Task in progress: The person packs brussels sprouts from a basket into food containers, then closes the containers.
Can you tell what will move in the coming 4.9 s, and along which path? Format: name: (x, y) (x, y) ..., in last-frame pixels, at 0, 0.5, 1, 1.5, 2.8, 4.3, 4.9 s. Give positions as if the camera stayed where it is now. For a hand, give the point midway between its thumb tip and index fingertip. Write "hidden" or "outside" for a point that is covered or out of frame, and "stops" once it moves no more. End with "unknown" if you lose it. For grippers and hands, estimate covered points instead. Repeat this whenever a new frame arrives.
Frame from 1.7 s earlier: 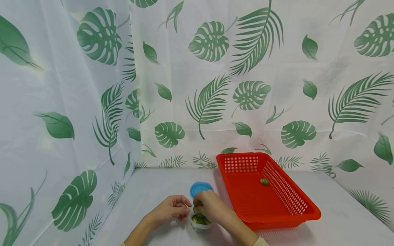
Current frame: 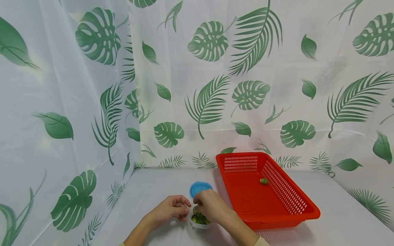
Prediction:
right hand: (200, 207) (200, 203) (201, 193) (204, 177) (219, 154) (236, 151) (242, 151)

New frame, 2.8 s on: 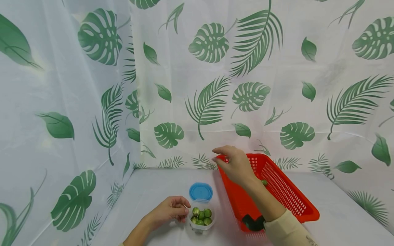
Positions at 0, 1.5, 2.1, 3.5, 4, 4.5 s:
right hand: (219, 155) (236, 152) (242, 152) (252, 158) (256, 163) (258, 166)

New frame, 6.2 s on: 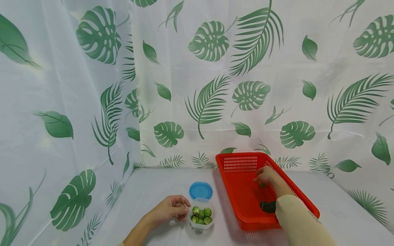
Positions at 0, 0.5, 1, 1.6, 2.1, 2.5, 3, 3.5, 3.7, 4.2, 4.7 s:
green brussels sprout: (262, 184) (262, 185) (261, 187) (258, 188) (256, 188) (255, 188) (254, 188) (253, 188) (253, 188) (252, 186) (250, 182)
right hand: (261, 177) (262, 179) (262, 182) (261, 182) (260, 183) (258, 185) (259, 186) (258, 186) (258, 186) (258, 184) (255, 180)

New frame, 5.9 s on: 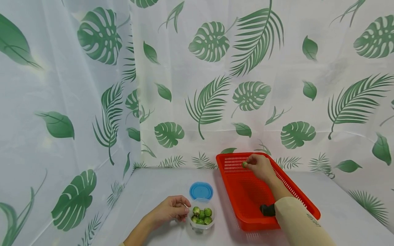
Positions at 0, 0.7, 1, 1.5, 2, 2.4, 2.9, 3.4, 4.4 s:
green brussels sprout: (246, 165) (240, 160) (235, 158) (228, 156) (220, 154) (214, 156) (210, 156) (207, 159) (205, 170)
right hand: (250, 163) (246, 158) (242, 157) (235, 155) (228, 153) (221, 155) (218, 156) (215, 158) (212, 170)

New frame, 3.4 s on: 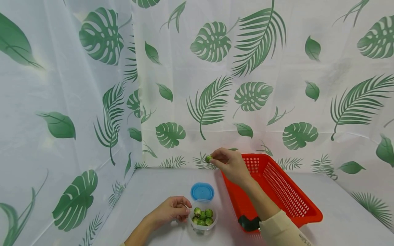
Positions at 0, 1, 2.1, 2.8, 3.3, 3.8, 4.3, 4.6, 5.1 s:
green brussels sprout: (209, 159) (206, 171) (204, 180) (202, 190) (201, 196) (200, 202) (198, 206) (198, 207) (197, 211)
right hand: (216, 158) (213, 171) (211, 179) (209, 189) (208, 195) (207, 201) (205, 204) (205, 206) (203, 209)

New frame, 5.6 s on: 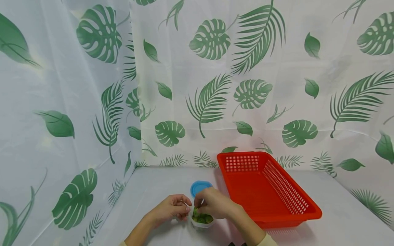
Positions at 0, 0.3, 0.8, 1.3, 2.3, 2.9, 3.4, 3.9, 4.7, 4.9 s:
left hand: (197, 207) (197, 207) (197, 206) (197, 207) (197, 207) (198, 206) (196, 196) (194, 187) (197, 186) (199, 185)
right hand: (202, 211) (202, 213) (202, 213) (202, 215) (201, 210) (197, 190) (201, 182) (208, 181) (217, 182) (217, 185)

